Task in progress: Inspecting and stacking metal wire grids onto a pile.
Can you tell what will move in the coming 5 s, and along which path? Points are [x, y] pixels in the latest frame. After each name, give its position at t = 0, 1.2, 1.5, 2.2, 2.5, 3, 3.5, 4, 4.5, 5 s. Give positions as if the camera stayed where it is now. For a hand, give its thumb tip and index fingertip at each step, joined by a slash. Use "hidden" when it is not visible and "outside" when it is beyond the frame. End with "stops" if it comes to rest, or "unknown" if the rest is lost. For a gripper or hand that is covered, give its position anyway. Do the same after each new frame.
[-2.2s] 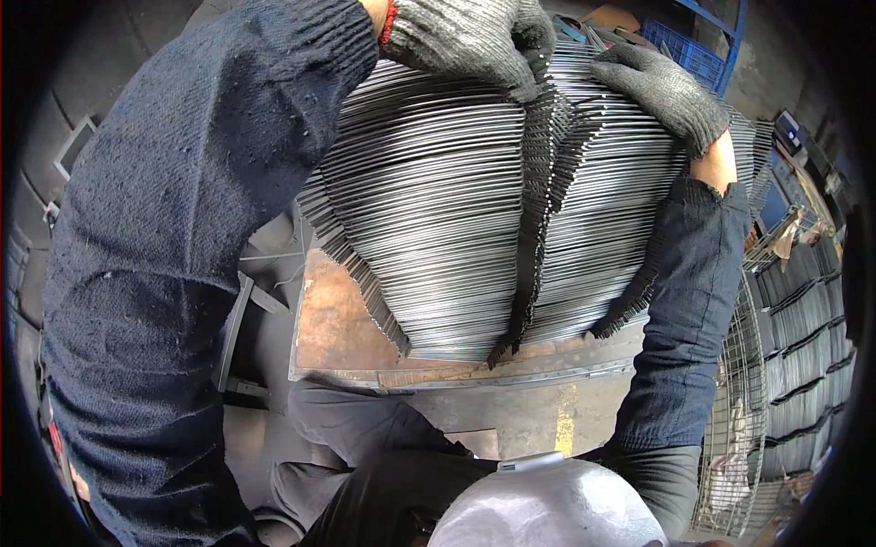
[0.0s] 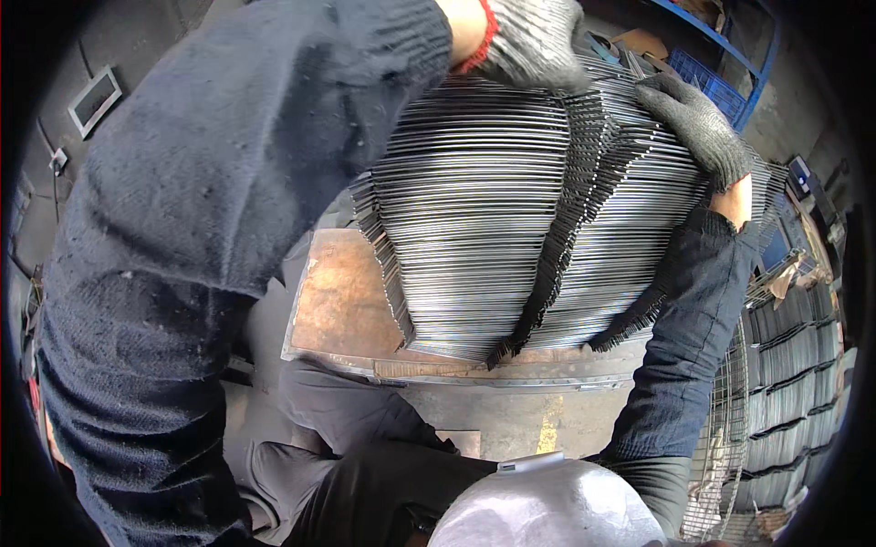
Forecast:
metal wire grid: [493, 71] hidden hidden [344, 301] [337, 299] [337, 307] stops
metal wire grid: hidden hidden hidden hidden hidden hidden [442, 70] [386, 51] [326, 238] [318, 280]
right hand: [645, 91]/[647, 83] [647, 89]/[643, 86] [652, 93]/[647, 91] [670, 96]/[661, 86] [675, 96]/[667, 83] [648, 92]/[644, 91] [633, 85]/[641, 82] [617, 81]/[621, 75] [650, 88]/[642, 86] unknown

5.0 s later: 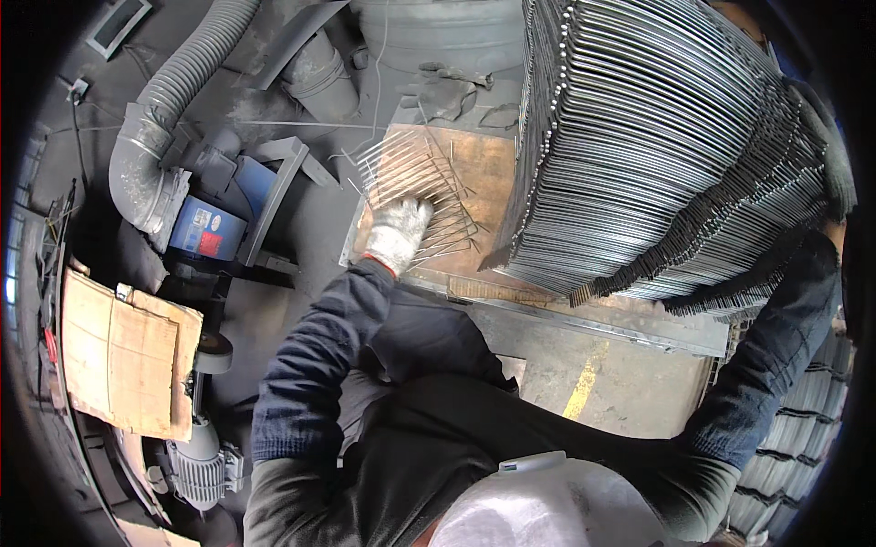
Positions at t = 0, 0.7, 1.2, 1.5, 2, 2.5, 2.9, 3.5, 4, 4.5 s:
metal wire grid: [428, 219] [428, 219] [428, 219] [425, 203] [446, 210] hidden hidden hidden hidden hidden
metal wire grid: [405, 181] [426, 204] [430, 205] [431, 195] [441, 205] stops
left hand: [417, 221]/[422, 205] [444, 257]/[442, 243] [432, 254]/[446, 233] [415, 243]/[431, 224] [451, 85]/[432, 47] [665, 18]/outside [667, 17]/outside [666, 18]/outside [683, 21]/outside outside

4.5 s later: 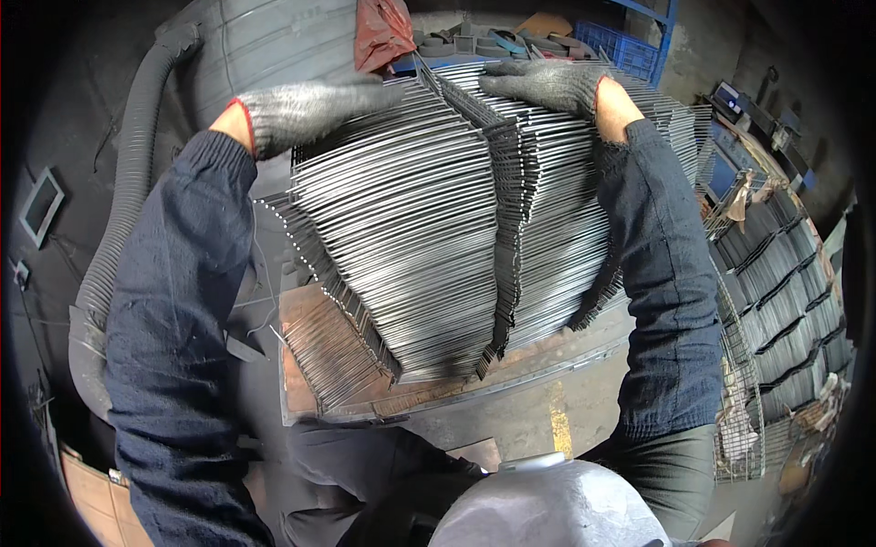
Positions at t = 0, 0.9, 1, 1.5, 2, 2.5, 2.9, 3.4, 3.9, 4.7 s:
left hand: [391, 107]/[383, 98] [392, 143]/[421, 105] [404, 121]/[401, 101] [386, 120]/[417, 101] [381, 119]/[407, 106] [388, 113]/[415, 99] [396, 114]/[393, 92] [401, 97]/[391, 91] [415, 111]/[395, 95] [371, 111]/[393, 101]
right hand: [485, 89]/[482, 70] [508, 92]/[489, 70] [485, 82]/[491, 63] [481, 87]/[489, 72] [501, 94]/[460, 89] [500, 96]/[460, 90] [486, 91]/[476, 79] [481, 84]/[490, 68] [493, 91]/[494, 74] [511, 90]/[474, 86]

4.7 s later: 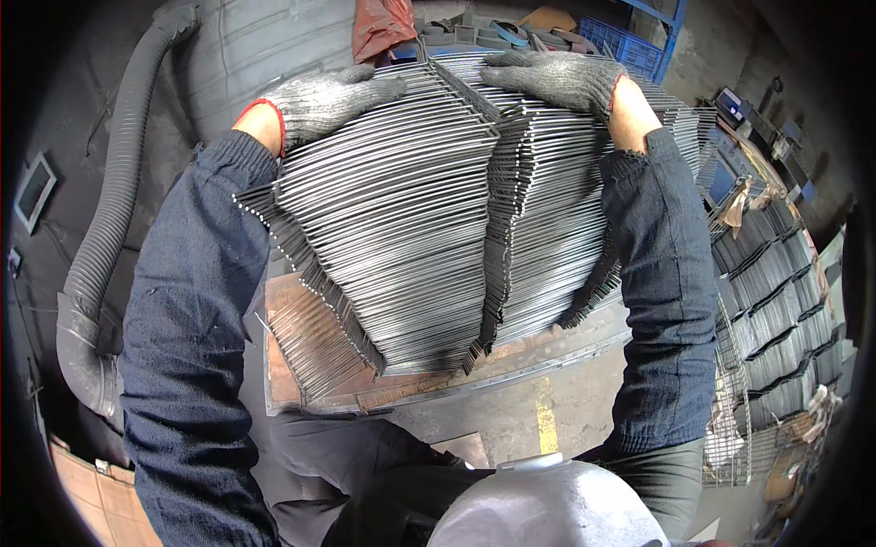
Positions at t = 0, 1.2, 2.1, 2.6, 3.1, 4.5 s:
metal wire grid: [316, 345] [325, 340] [231, 327] [240, 94] [358, 114] [381, 106]
left hand: [364, 94]/[388, 84] [308, 336]/[289, 326] [235, 340]/[238, 340] [187, 115]/[211, 99] [268, 106]/[280, 124] [365, 108]/[394, 91]

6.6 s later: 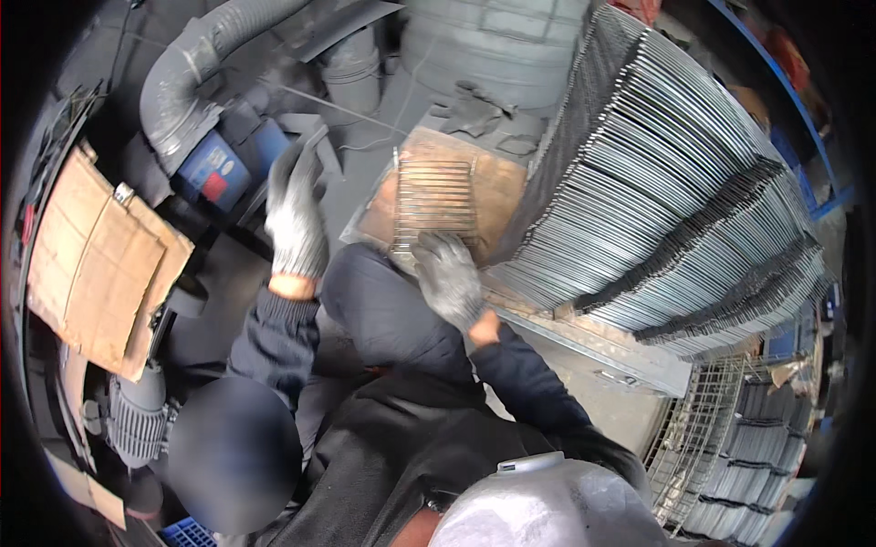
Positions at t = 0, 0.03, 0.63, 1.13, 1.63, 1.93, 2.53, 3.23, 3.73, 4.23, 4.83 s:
metal wire grid: [435, 208] [427, 210] [418, 206] hidden hidden hidden [412, 207] stops
metal wire grid: hidden hidden outside outside outside outside [182, 448] [237, 307] [243, 309] [239, 310] [238, 320]
left hand: [294, 160]/[300, 145] [276, 187]/[277, 174] [199, 484]/[198, 482] outside outside outside [192, 464]/[172, 477] [228, 329]/[232, 333] [234, 329]/[237, 335] [229, 332]/[230, 336] [229, 339]/[231, 346]
right hand: [419, 269]/[417, 245] [407, 267]/[407, 241] [400, 231]/[406, 211] [395, 197]/[385, 183] [282, 217]/[283, 186] [197, 364]/[174, 340] [199, 366]/[198, 366] [254, 267]/[258, 265] [257, 270]/[260, 268] [252, 271]/[253, 267] [250, 278]/[252, 275]

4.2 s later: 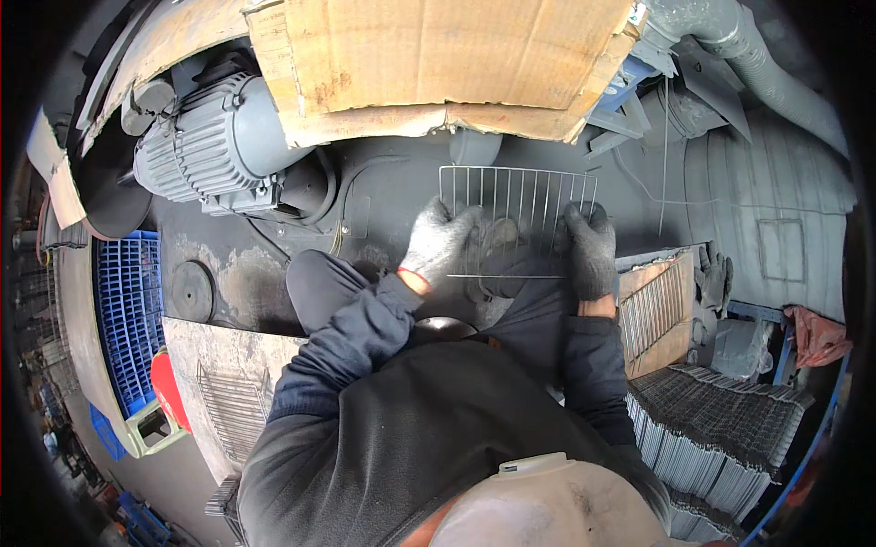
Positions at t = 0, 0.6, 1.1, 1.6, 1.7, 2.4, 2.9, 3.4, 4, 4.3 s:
metal wire grid: [515, 222] [496, 220] [497, 217] [495, 213] [482, 212] [487, 212] [477, 222] [465, 221] [496, 225] [435, 228]
left hand: [467, 211]/[459, 212] [452, 209]/[440, 212] [459, 204]/[448, 207] [469, 199]/[451, 185] [455, 199]/[439, 185] [454, 198]/[437, 181] [441, 207]/[431, 212] [427, 209]/[417, 213] [454, 209]/[445, 211] [401, 215]/[396, 219]
right hand: [560, 211]/[560, 204] [544, 204]/[543, 199] [553, 202]/[550, 198] [558, 194]/[554, 185] [543, 194]/[542, 181] [548, 193]/[543, 185] [536, 199]/[536, 192] [524, 194]/[526, 191] [547, 204]/[547, 200] [493, 199]/[495, 197]

